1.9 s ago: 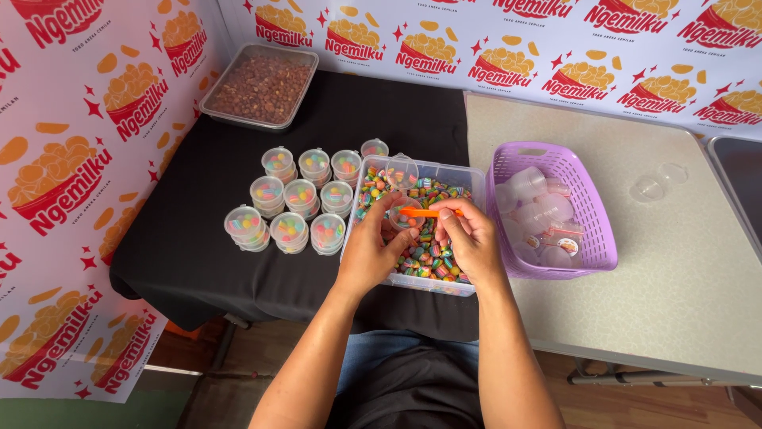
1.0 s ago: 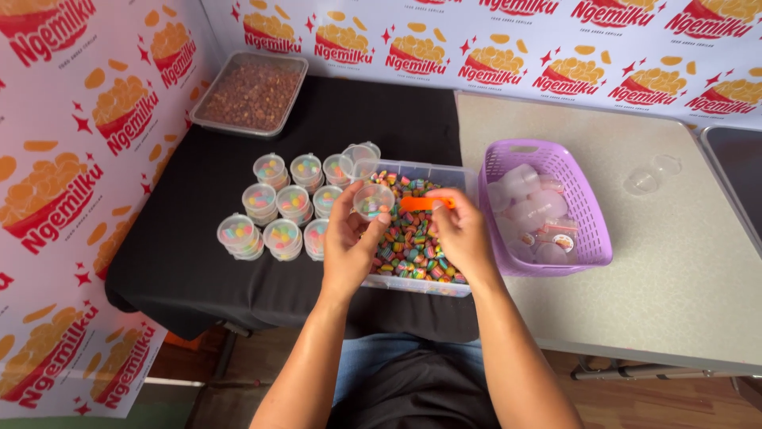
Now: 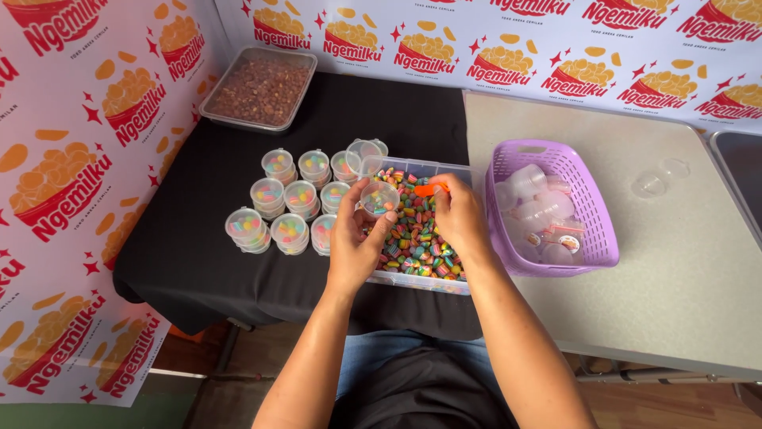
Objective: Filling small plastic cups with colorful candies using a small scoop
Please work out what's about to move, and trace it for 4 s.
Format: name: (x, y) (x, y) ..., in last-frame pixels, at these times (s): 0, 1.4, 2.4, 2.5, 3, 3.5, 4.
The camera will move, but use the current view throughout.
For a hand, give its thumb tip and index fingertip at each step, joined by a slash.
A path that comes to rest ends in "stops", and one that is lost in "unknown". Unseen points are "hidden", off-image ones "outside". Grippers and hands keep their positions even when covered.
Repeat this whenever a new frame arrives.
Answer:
small orange plastic scoop: (430, 189) (442, 184) (447, 208) (447, 208) (450, 208) (437, 215) (435, 216)
small clear plastic cup with hinged lid: (380, 200) (387, 204) (403, 218) (402, 218) (405, 219) stops
left hand: (393, 213)/(364, 176) (404, 222)/(376, 181) (416, 238)/(398, 197) (415, 238)/(399, 197) (415, 240)/(399, 200) (419, 245)/(405, 203) (419, 245)/(407, 202)
right hand: (437, 187)/(430, 181) (456, 180)/(444, 178) (468, 207)/(456, 198) (469, 208)/(456, 197) (474, 208)/(462, 198) (459, 213)/(447, 201) (456, 213)/(443, 203)

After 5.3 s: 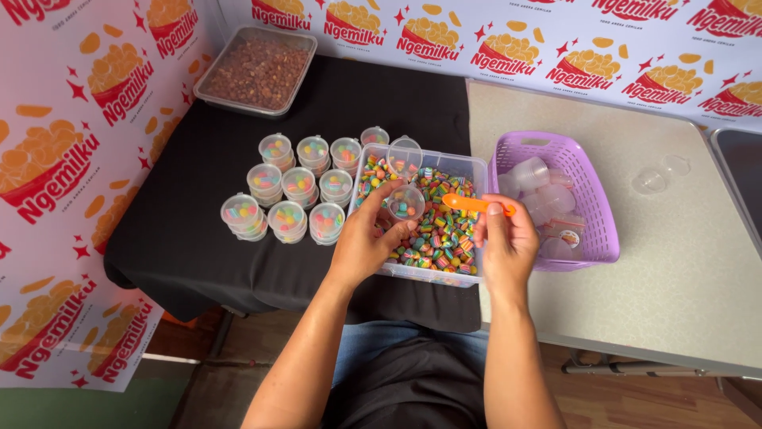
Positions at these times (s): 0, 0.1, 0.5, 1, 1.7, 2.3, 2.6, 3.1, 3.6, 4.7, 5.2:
small orange plastic scoop: (475, 205) (463, 211) (438, 227) (447, 219) (452, 219) (456, 218) (458, 217) (465, 205) (451, 207) (444, 217) (437, 216)
right hand: (493, 207)/(485, 197) (488, 212)/(481, 203) (453, 229)/(442, 223) (460, 221)/(455, 214) (463, 218)/(455, 217) (475, 218)/(465, 211) (480, 216)/(469, 209) (486, 208)/(478, 200) (473, 210)/(465, 200) (456, 217)/(449, 209) (446, 222)/(437, 211)

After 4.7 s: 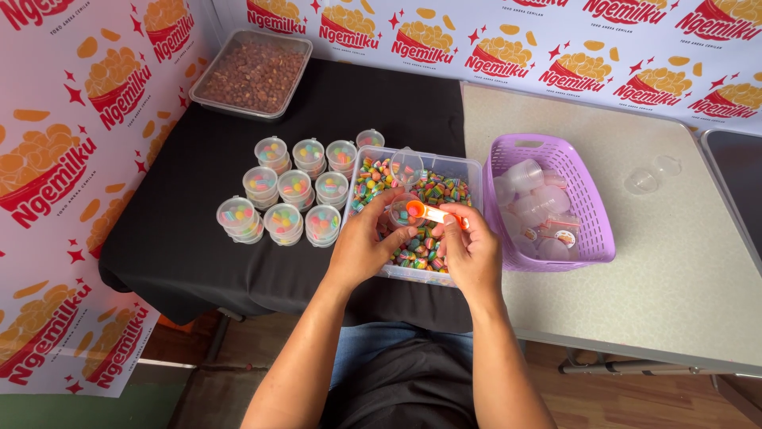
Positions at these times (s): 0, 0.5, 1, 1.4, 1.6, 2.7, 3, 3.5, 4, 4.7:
small clear plastic cup with hinged lid: (405, 212) (406, 211) (398, 204) (422, 224) (416, 221) (423, 228) (425, 230) (424, 227) (426, 240) (415, 234)
left hand: (421, 233)/(408, 188) (417, 234)/(402, 191) (410, 223)/(393, 182) (430, 246)/(411, 188) (425, 232)/(404, 184) (422, 239)/(421, 213) (429, 243)/(427, 213) (423, 243)/(418, 214) (419, 248)/(421, 225) (430, 260)/(424, 223)
right hand: (450, 217)/(443, 209) (440, 222)/(431, 211) (435, 227)/(431, 216) (450, 227)/(468, 181) (421, 242)/(438, 198) (427, 238)/(438, 213) (428, 238)/(439, 213) (428, 239)/(439, 215) (432, 246)/(437, 226) (433, 242)/(429, 234)

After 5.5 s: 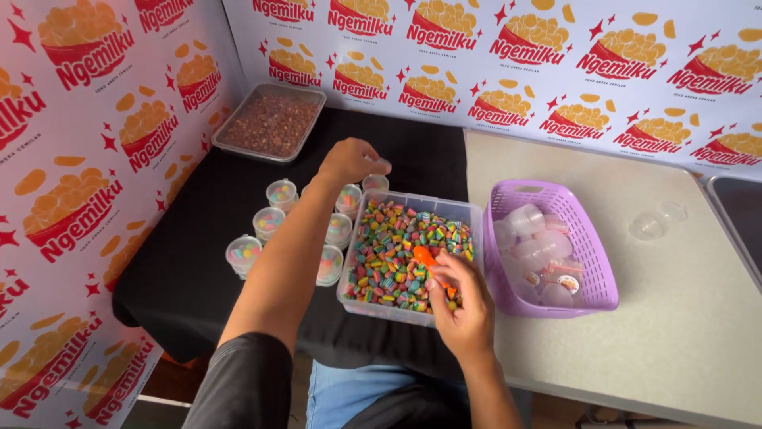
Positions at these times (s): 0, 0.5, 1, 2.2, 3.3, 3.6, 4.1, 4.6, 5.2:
small orange plastic scoop: (433, 268) (433, 268) (433, 268) (433, 268) (433, 268) (432, 267) (437, 243) (442, 238) (431, 235)
small clear plastic cup with hinged lid: hidden hidden hidden (529, 221) (409, 246) (391, 237) (376, 236) stops
left hand: (388, 169)/(376, 162) (380, 175)/(375, 169) (375, 172)/(367, 168) (416, 268)/(418, 267) (415, 270)/(403, 226) (403, 258)/(382, 216) (391, 253)/(358, 216) stops
right hand: (435, 279)/(442, 255) (437, 279)/(442, 256) (438, 280)/(441, 258) (532, 230)/(532, 227) (436, 253)/(420, 242) (447, 268)/(452, 265) (451, 251)/(451, 244) (447, 239)/(451, 234) (441, 236)/(430, 232)

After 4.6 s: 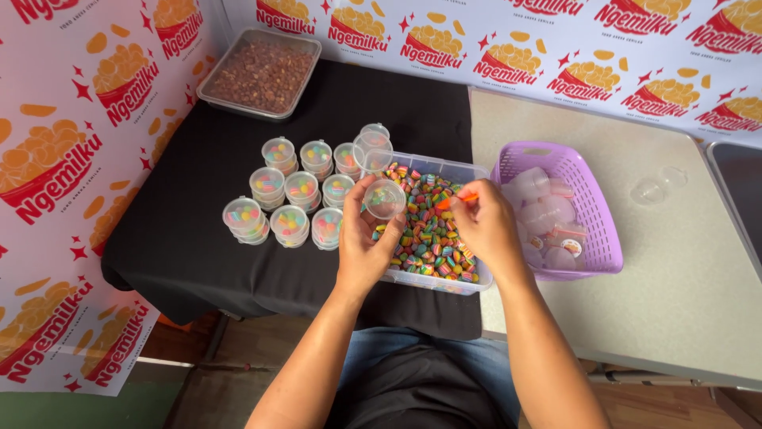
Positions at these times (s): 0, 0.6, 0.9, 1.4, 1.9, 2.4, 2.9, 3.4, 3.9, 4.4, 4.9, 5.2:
small orange plastic scoop: (455, 201) (442, 198) (445, 198) (464, 209) (459, 220) (443, 227) (432, 231) (477, 212) (460, 208) (450, 210) (450, 216) (456, 213)
small clear plastic cup with hinged lid: (385, 199) (384, 198) (383, 199) (398, 208) (411, 219) (412, 218) (413, 219) (404, 209) (395, 198) (397, 204) stops
left hand: (400, 218)/(370, 177) (399, 216)/(370, 178) (399, 215)/(368, 177) (411, 226)/(389, 185) (425, 242)/(407, 199) (427, 242)/(410, 198) (426, 242)/(409, 198) (423, 228)/(399, 189) (409, 218)/(381, 182) (412, 221)/(385, 181) stops
right hand: (455, 203)/(459, 198) (448, 199)/(437, 196) (457, 194)/(445, 190) (481, 212)/(472, 200) (477, 224)/(468, 211) (459, 230)/(448, 219) (445, 238)/(432, 231) (493, 225)/(485, 211) (468, 215)/(460, 202) (454, 213)/(446, 206) (461, 219)/(449, 215) (473, 212)/(462, 203)

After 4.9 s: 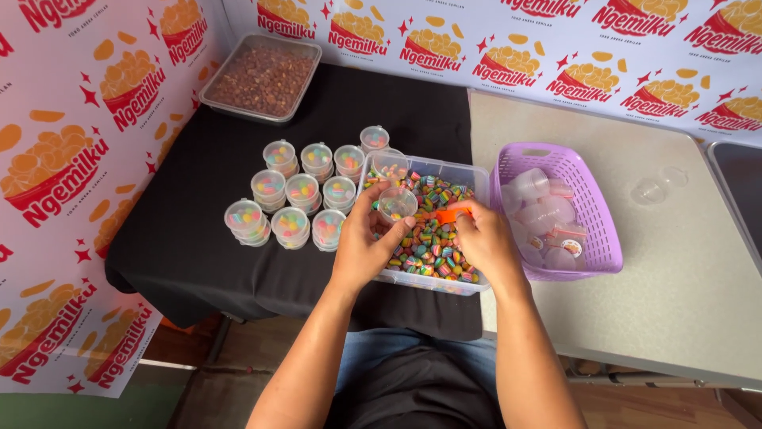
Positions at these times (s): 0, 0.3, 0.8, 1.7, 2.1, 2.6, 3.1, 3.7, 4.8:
small orange plastic scoop: (450, 214) (456, 211) (442, 214) (457, 218) (463, 218) (451, 224) (436, 231) stops
small clear plastic cup with hinged lid: (396, 205) (397, 205) (397, 206) (397, 206) (406, 213) (415, 222) stops
left hand: (412, 220)/(388, 182) (413, 221)/(389, 182) (414, 223)/(389, 185) (410, 227)/(385, 184) (417, 239)/(398, 192) (426, 247)/(413, 199) (425, 249)/(414, 203) (427, 251)/(415, 205) (425, 247)/(414, 199)
right hand: (461, 217)/(449, 213) (473, 210)/(463, 202) (456, 216)/(443, 209) (476, 219)/(466, 209) (483, 223)/(475, 212) (472, 226)/(463, 215) (455, 229)/(445, 220) (453, 230)/(442, 223) (456, 235)/(445, 231)

